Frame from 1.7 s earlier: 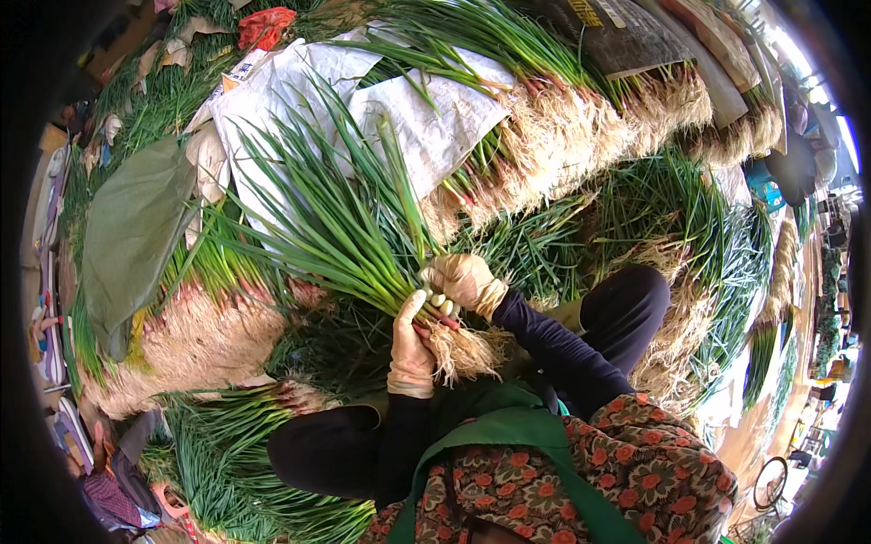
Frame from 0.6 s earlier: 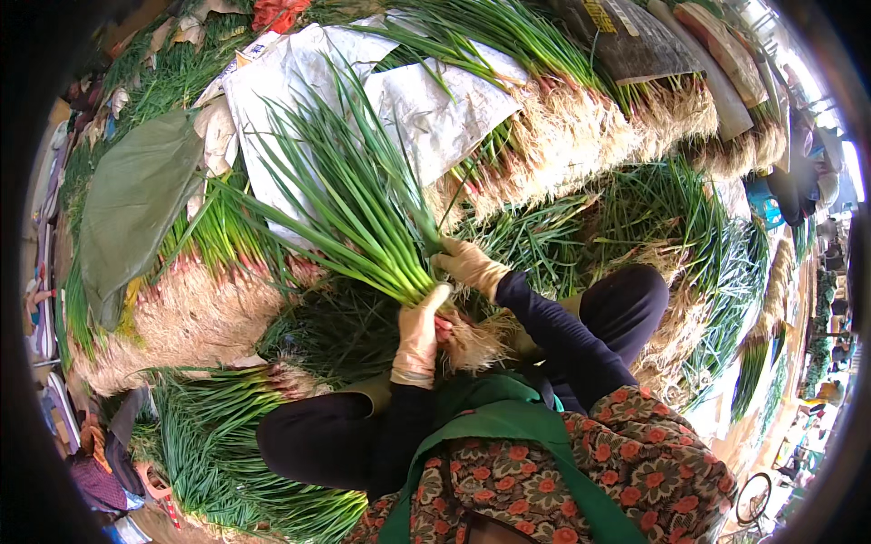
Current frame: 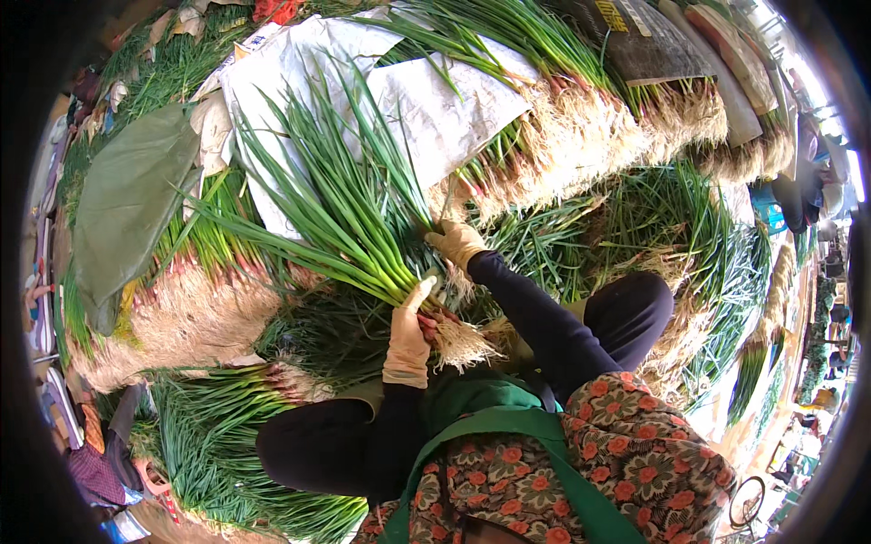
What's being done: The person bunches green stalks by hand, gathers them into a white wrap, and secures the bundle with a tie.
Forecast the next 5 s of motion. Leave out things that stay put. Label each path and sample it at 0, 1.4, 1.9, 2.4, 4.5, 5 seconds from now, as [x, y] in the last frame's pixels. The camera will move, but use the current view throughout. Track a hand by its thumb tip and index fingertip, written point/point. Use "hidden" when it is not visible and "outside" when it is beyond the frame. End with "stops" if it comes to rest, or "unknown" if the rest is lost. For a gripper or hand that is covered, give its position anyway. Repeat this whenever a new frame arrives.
large bunch of green onions: [367, 258] [403, 257] [453, 251] [426, 248] [365, 219] [386, 216]
left hand: [424, 282]/[438, 279] [451, 290]/[459, 307] [461, 289]/[478, 301] [454, 283]/[477, 289] [415, 263]/[431, 241] [438, 259]/[461, 253]
right hand: [422, 231]/[437, 220] [481, 246]/[485, 249] [428, 232]/[426, 234] [461, 285]/[459, 280] [491, 173]/[486, 163] [466, 284]/[450, 275]

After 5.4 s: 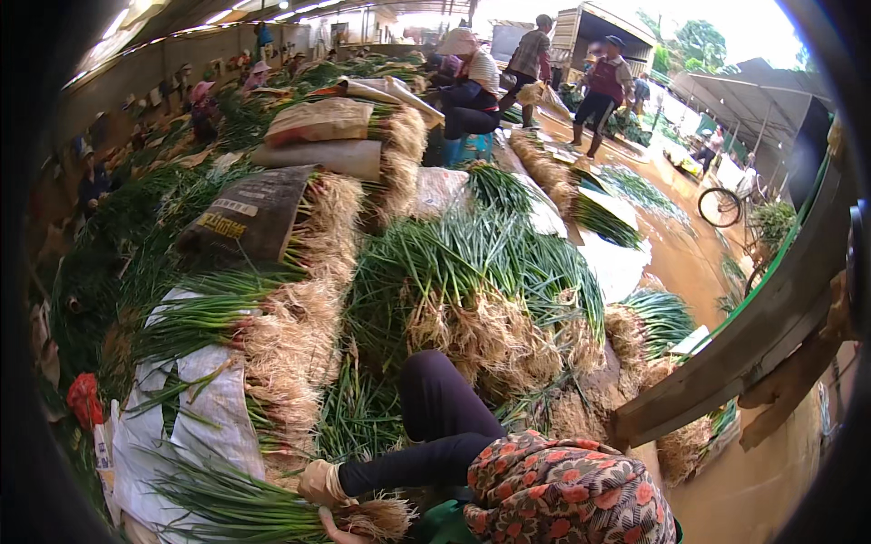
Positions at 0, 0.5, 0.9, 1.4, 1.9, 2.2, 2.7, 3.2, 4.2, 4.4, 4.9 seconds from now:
large bunch of green onions: [272, 510] [272, 513] [259, 524] [248, 525] [262, 520] [266, 529] [255, 536] [249, 543] [272, 532] [261, 511] [267, 528]
handful of loose green onions: [211, 320] [211, 320] [211, 320] [211, 320] [211, 320] [211, 320] [211, 320] [196, 398] [204, 390] stops
left hand: [320, 514]/[342, 518] [306, 529]/[316, 518] [308, 530]/[303, 517] [299, 528]/[295, 510] [308, 513]/[320, 505] [311, 520]/[320, 508] [295, 543]/[291, 525] [300, 543]/[295, 527] [311, 527]/[313, 512] [298, 514]/[298, 493] [307, 523]/[322, 511]
right hand: [311, 501]/[314, 493] [307, 508]/[290, 508] [344, 484]/[346, 483] [214, 403]/[209, 386] [301, 484]/[306, 486] [290, 490]/[297, 492] [348, 458]/[348, 457] [251, 419]/[243, 407] [317, 484]/[323, 481] [314, 430]/[303, 421] [341, 505]/[324, 501]

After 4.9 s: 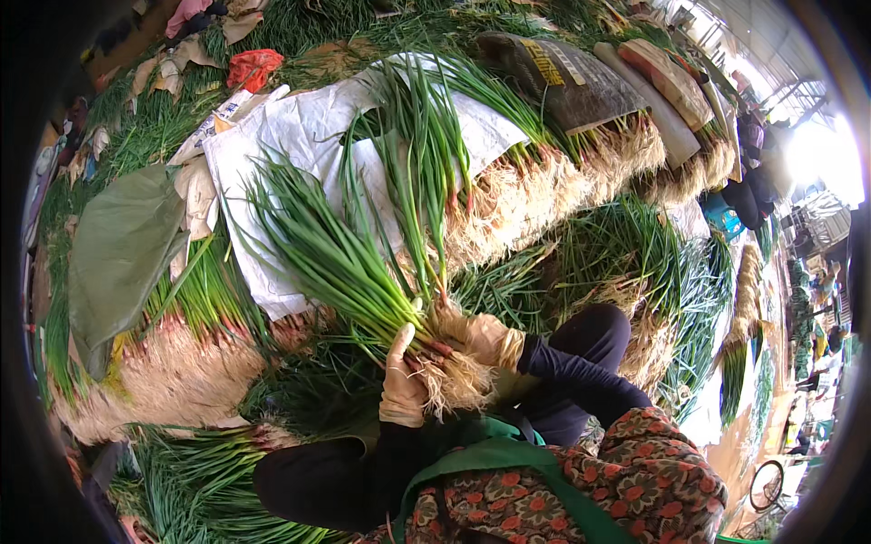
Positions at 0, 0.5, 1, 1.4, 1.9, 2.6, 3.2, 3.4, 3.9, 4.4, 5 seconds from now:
large bunch of green onions: [365, 288] [370, 297] [375, 296] [385, 300] [378, 307] [382, 305] stops
left hand: [408, 322]/[431, 327] [420, 326]/[440, 327] [419, 324]/[439, 312] [426, 333]/[446, 335] [413, 338]/[438, 332] [426, 335]/[441, 328] [420, 337]/[437, 325] [418, 337]/[436, 326] [411, 334]/[441, 328] [426, 331]/[457, 322] [431, 340]/[455, 343]
right hand: [445, 339]/[434, 320] [423, 311]/[443, 293] [653, 276]/[654, 264] [448, 315]/[446, 310] [484, 284]/[469, 286] [462, 276]/[450, 277] [465, 304]/[450, 314] [460, 314]/[452, 314] [503, 284]/[489, 287] [667, 298]/[679, 285] [444, 320]/[450, 316]

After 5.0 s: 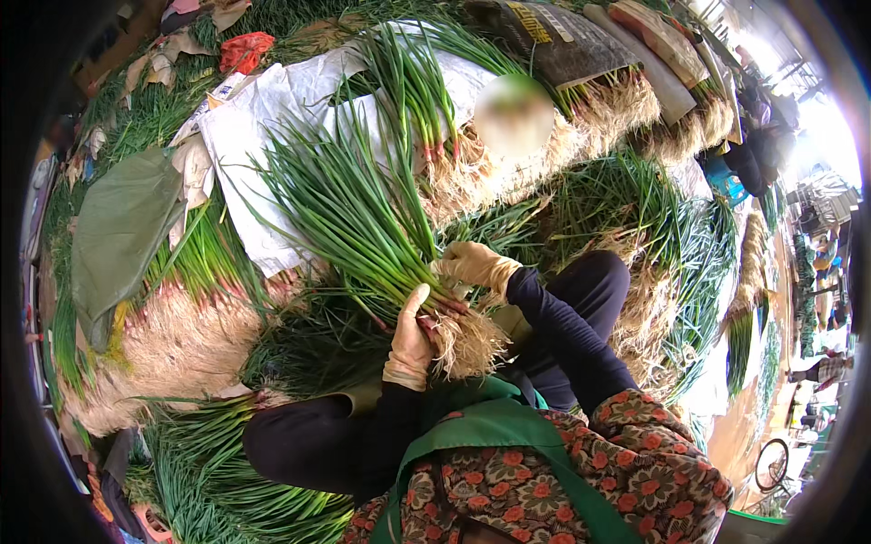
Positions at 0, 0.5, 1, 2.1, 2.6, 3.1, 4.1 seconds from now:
large bunch of green onions: [378, 253] [383, 256] [387, 237] [383, 245] [327, 232] [328, 240] [365, 236]
left hand: [423, 283]/[447, 286] [434, 287]/[450, 295] [434, 305]/[432, 283] [423, 291]/[436, 295] [355, 286]/[370, 252] [379, 274]/[393, 260] [394, 277]/[415, 266]
right hand: [438, 266]/[445, 264] [441, 277]/[448, 274] [441, 289]/[419, 258] [443, 239]/[428, 251] [458, 264]/[448, 256] [403, 183]/[415, 184] [426, 247]/[426, 259]

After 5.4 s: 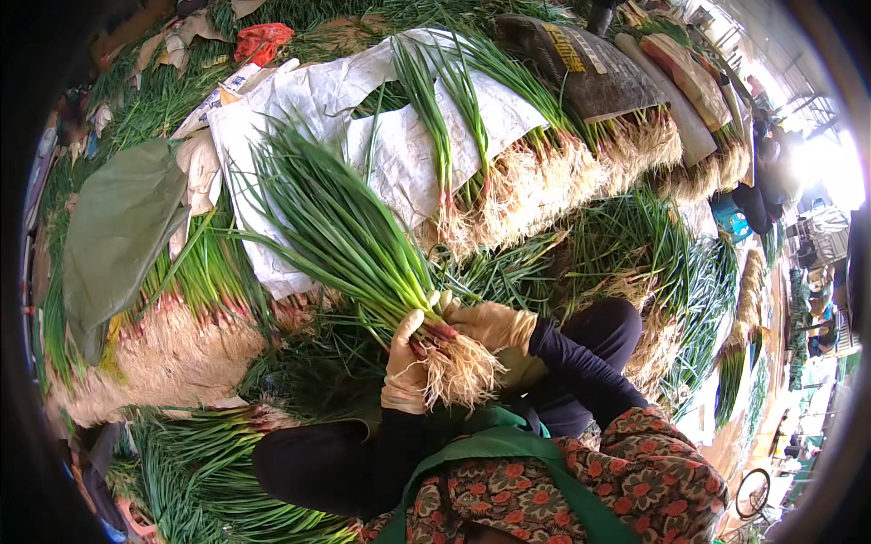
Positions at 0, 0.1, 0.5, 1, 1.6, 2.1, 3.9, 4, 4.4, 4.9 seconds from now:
large bunch of green onions: [378, 267] [383, 266] [371, 275] [367, 272] [379, 270] [376, 275] [417, 323] [429, 285] [337, 271] [356, 268]
handful of loose green onions: [452, 125] [452, 125] [452, 125] [452, 125] [452, 125] [452, 125] hidden hidden [433, 106] [422, 201]
left hand: [416, 309]/[434, 296] [422, 304]/[440, 291] [410, 314]/[431, 314] [383, 322]/[412, 295] [415, 306]/[437, 301] [408, 312]/[434, 323] [446, 306]/[453, 312] [465, 346]/[470, 348] [407, 302]/[427, 294] [409, 299]/[432, 287]
right hand: [456, 318]/[446, 313] [472, 298]/[453, 303] [443, 262]/[436, 272] [473, 209]/[475, 206] [444, 285]/[432, 303] [452, 254]/[438, 271] [194, 375]/[186, 371] [212, 389]/[194, 385] [423, 177]/[418, 170] [456, 287]/[455, 268]

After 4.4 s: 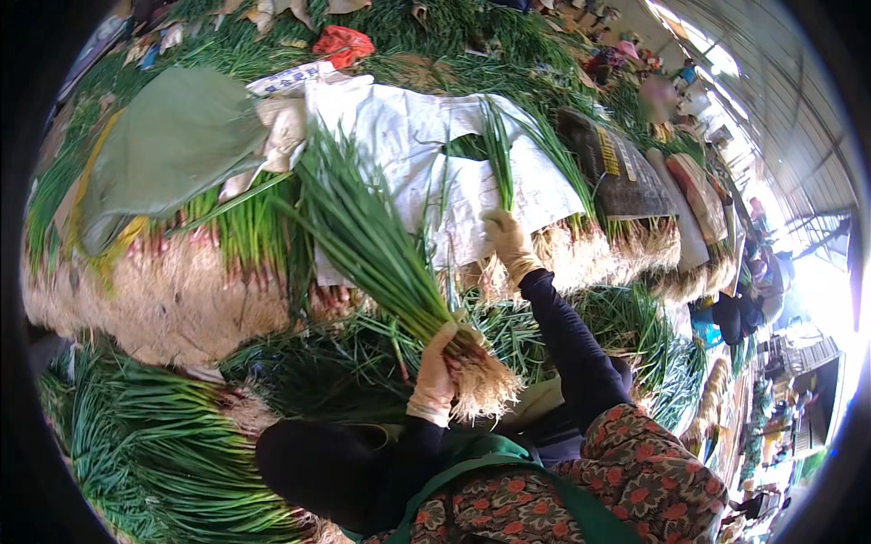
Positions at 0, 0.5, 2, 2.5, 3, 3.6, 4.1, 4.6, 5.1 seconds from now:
large bunch of green onions: [395, 279] [410, 282] [426, 300] [425, 298] [425, 280] [403, 276] [400, 263] [426, 269] [459, 285]
handful of loose green onions: [501, 170] [479, 241] hidden hidden hidden hidden hidden hidden hidden
second handful of loose green onions: [561, 156] [561, 156] [561, 156] [561, 156] [561, 156] [561, 156] [574, 184] [553, 179] [565, 194]
left hand: [453, 323]/[469, 322] [452, 322]/[468, 319] [455, 344]/[463, 346] [446, 342]/[459, 340] [451, 330]/[468, 326] [422, 334]/[437, 320] [434, 322]/[445, 314] [443, 320]/[461, 308] [480, 338]/[496, 332]
right hand: [483, 225]/[479, 219] [480, 327]/[481, 311] [454, 315]/[449, 315] [449, 332]/[452, 335] [457, 283]/[455, 279] [568, 225]/[581, 215] [577, 234]/[591, 233] [551, 217]/[546, 198] [568, 239]/[565, 236]

